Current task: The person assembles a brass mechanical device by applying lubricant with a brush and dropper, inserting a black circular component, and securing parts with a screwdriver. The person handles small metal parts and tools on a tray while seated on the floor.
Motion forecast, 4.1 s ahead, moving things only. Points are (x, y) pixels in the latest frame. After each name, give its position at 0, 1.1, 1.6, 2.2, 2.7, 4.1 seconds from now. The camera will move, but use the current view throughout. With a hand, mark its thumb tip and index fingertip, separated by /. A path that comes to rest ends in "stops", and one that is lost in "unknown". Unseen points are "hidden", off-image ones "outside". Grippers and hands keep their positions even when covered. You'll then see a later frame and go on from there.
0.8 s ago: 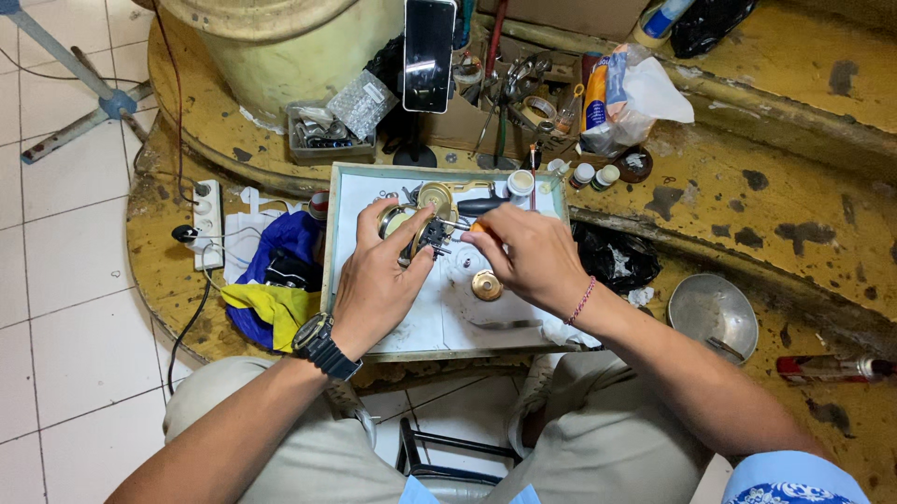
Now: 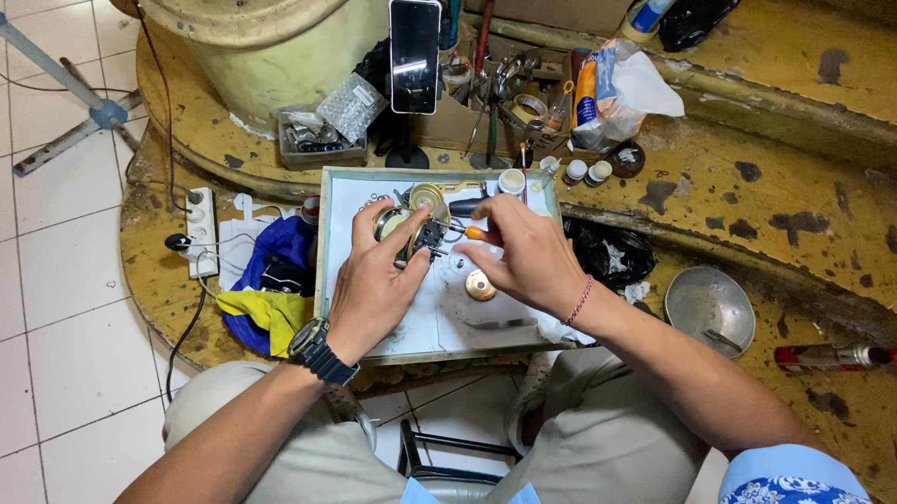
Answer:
brass fishing reel body: (409, 231) (414, 227) (413, 223) (412, 217) (377, 187) (391, 203)
orange-handled screwdriver: (472, 232) (475, 232) (475, 229) (477, 211) (416, 269) (447, 235)
left hand: (422, 254)/(431, 207) (425, 254)/(432, 206) (428, 251)/(440, 204) (422, 236)/(424, 184) (363, 192)/(362, 160) (405, 240)/(382, 168)
right hand: (463, 245)/(474, 221) (469, 235)/(474, 227) (478, 237)/(468, 229) (476, 219)/(472, 203) (416, 280)/(412, 272) (430, 250)/(436, 243)

